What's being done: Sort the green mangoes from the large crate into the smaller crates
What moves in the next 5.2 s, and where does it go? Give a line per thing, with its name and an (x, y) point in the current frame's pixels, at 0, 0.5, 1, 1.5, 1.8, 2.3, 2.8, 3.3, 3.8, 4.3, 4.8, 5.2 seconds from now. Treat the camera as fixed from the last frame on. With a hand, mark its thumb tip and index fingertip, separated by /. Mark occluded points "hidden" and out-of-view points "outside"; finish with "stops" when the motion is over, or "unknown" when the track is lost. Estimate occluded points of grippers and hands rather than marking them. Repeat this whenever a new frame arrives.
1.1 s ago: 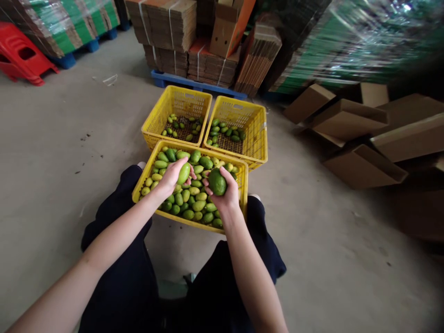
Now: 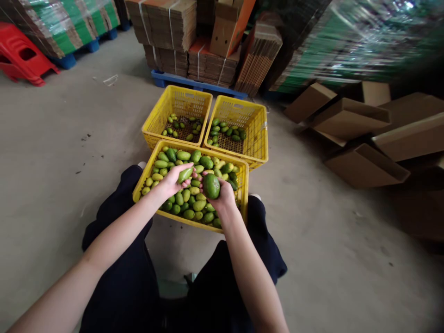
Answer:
small light green mango: (185, 174) (184, 174) (188, 170) (191, 159) (195, 167) (198, 169) (197, 165) (197, 166) (186, 168) (174, 261) (186, 113) hidden
dark green mango: (212, 186) (213, 186) (211, 178) (215, 170) (216, 175) (213, 173) (213, 171) (212, 174) (221, 177) (229, 189) (227, 202) (210, 230)
left hand: (193, 165)/(193, 169) (191, 165)/(190, 169) (185, 164)/(190, 165) (193, 165)/(193, 154) (200, 171)/(201, 162) (200, 174)/(204, 164) (201, 171)/(199, 159) (193, 160)/(194, 161) (189, 157)/(196, 160) (181, 275)/(178, 263) (147, 121)/(154, 126) (162, 200)/(166, 198)
right hand: (209, 172)/(207, 173) (211, 169)/(208, 174) (215, 170)/(211, 171) (207, 173)/(217, 165) (207, 175)/(212, 167) (206, 176)/(213, 166) (206, 175)/(215, 163) (215, 167)/(209, 169) (226, 162)/(215, 165) (230, 173)/(223, 178) (226, 187)/(224, 194) (209, 223)/(209, 223)

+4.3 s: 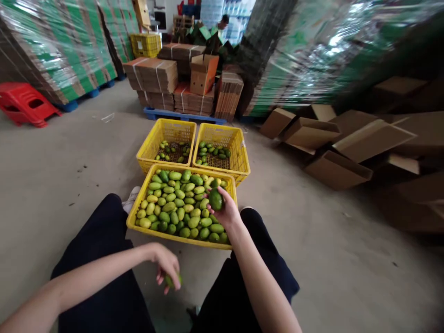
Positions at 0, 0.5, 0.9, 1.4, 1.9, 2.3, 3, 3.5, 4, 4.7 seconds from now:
small light green mango: (171, 280) (174, 139) hidden hidden hidden hidden hidden hidden hidden hidden
dark green mango: (216, 199) (217, 213) (205, 243) (203, 252) hidden hidden hidden hidden hidden hidden
green mango with yellowish patch: (186, 176) (186, 176) (186, 176) (186, 176) (186, 176) (186, 176) (199, 184) (204, 214) (201, 214) (185, 231)
large green mango: (196, 179) (196, 179) (196, 179) (196, 179) (196, 179) (196, 179) (196, 179) (196, 179) (189, 189) (170, 217)
left hand: (179, 294)/(175, 282) (142, 148)/(148, 151) (157, 221)/(161, 218) (158, 224)/(161, 222) (158, 226)/(161, 222) (170, 193)/(173, 189) (198, 195)/(204, 177) (194, 185)/(200, 176) (191, 186)/(191, 178) (168, 218)/(172, 210)
right hand: (215, 185)/(209, 190) (214, 199)/(214, 206) (203, 235)/(203, 236) (194, 239)/(198, 243) (215, 194)/(215, 195) (203, 208)/(205, 205) (207, 197)/(204, 200) (201, 201)/(202, 204) (192, 208)/(197, 206) (174, 235)/(183, 224)

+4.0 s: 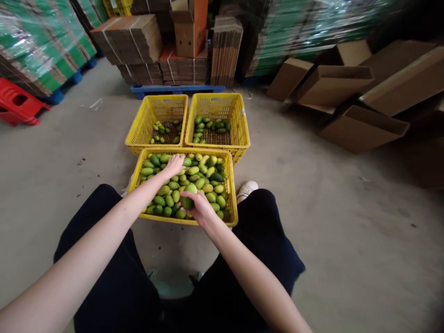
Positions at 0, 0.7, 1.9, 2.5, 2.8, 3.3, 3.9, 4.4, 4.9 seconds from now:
green mango with yellowish patch: (189, 197) (167, 218) (187, 188) (185, 196) (184, 193) (188, 177) (185, 190) (195, 186) (198, 190)
large green mango: (181, 172) (154, 202) (173, 184) (174, 187) (171, 186) (173, 176) (161, 176) (169, 176) (157, 181)
left hand: (185, 168)/(185, 159) (149, 206)/(155, 197) (175, 194)/(172, 177) (173, 172)/(176, 197) (169, 174)/(177, 188) (174, 188)/(171, 167) (161, 164)/(165, 169) (163, 163)/(173, 168) (155, 167)/(159, 172)
right hand: (178, 192)/(184, 189) (154, 223)/(165, 210) (194, 191)/(183, 179) (181, 181)/(190, 186) (181, 180)/(193, 183) (180, 184)/(193, 170) (181, 174)/(184, 179) (195, 169)/(193, 176) (197, 173)/(192, 178)

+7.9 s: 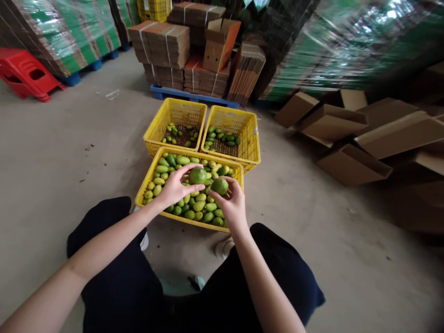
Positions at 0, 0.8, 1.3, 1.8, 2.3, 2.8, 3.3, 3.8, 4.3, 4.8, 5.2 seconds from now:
green mango with yellowish patch: (220, 187) (221, 197) (209, 192) (203, 186) (197, 179) (201, 183) (192, 178) (191, 180) (187, 181) (191, 170) (193, 166)
large green mango: (198, 176) (188, 181) (190, 186) (193, 197) (229, 185) (218, 187) (216, 188) (215, 192) (220, 199) (222, 179) (214, 170)
left hand: (205, 187)/(202, 168) (193, 168)/(199, 169) (189, 172)/(198, 177) (195, 184)/(199, 190) (207, 188)/(197, 172) (209, 195)/(204, 176) (194, 168)/(201, 172) (190, 167)/(202, 172) (191, 166)/(198, 172) (186, 155)/(196, 146) (187, 149)/(197, 140)
right hand: (209, 191)/(219, 180) (217, 185)/(218, 184) (212, 181)/(206, 179) (182, 199)/(193, 190) (220, 188)/(229, 177) (209, 190)/(218, 178) (217, 181)/(218, 182) (221, 178)/(214, 183) (224, 177)/(213, 186) (236, 166)/(225, 162) (231, 158)/(222, 155)

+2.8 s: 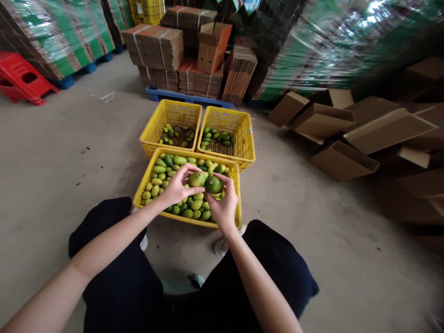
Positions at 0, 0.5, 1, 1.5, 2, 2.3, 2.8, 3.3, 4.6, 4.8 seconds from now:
green mango with yellowish patch: (197, 180) (188, 177) (188, 179) (184, 179) (188, 169) (190, 165) (188, 164) (191, 219) hidden hidden
large green mango: (214, 184) (212, 186) (212, 190) (216, 196) (218, 176) (210, 168) (210, 166) (226, 186) (205, 193) hidden
left hand: (205, 192)/(200, 174) (190, 167)/(197, 171) (186, 166)/(198, 170) (187, 165)/(194, 170) (182, 154)/(192, 145) (183, 148)/(193, 140) (181, 148)/(191, 139) (193, 211)/(198, 208) (170, 194)/(167, 196) (169, 192)/(165, 193)
right hand: (205, 188)/(214, 176) (213, 179)/(214, 180) (217, 176)/(210, 181) (220, 175)/(209, 184) (230, 164)/(220, 160) (225, 156)/(217, 153) (221, 152)/(217, 152) (229, 178)/(227, 173) (198, 190)/(196, 189) unknown

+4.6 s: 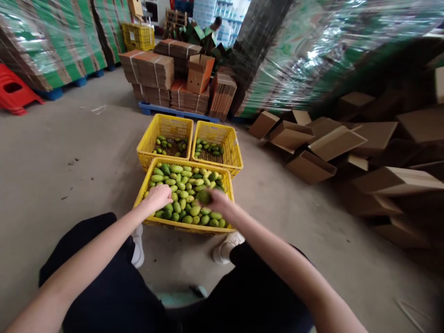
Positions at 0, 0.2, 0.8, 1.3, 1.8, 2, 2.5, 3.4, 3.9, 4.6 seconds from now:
pale yellow-green mango: (195, 211) (195, 211) (195, 211) (195, 211) (191, 211) (175, 179) (162, 175) (181, 180) (188, 181) (180, 172)
left hand: (171, 200)/(168, 202) (169, 198)/(165, 199) (164, 204)/(160, 201) (181, 204)/(173, 199) (185, 211)/(186, 203) (176, 185)/(173, 174) (164, 179)/(160, 174) (185, 184)/(180, 178) (193, 185)/(187, 178) (188, 171)/(182, 166)

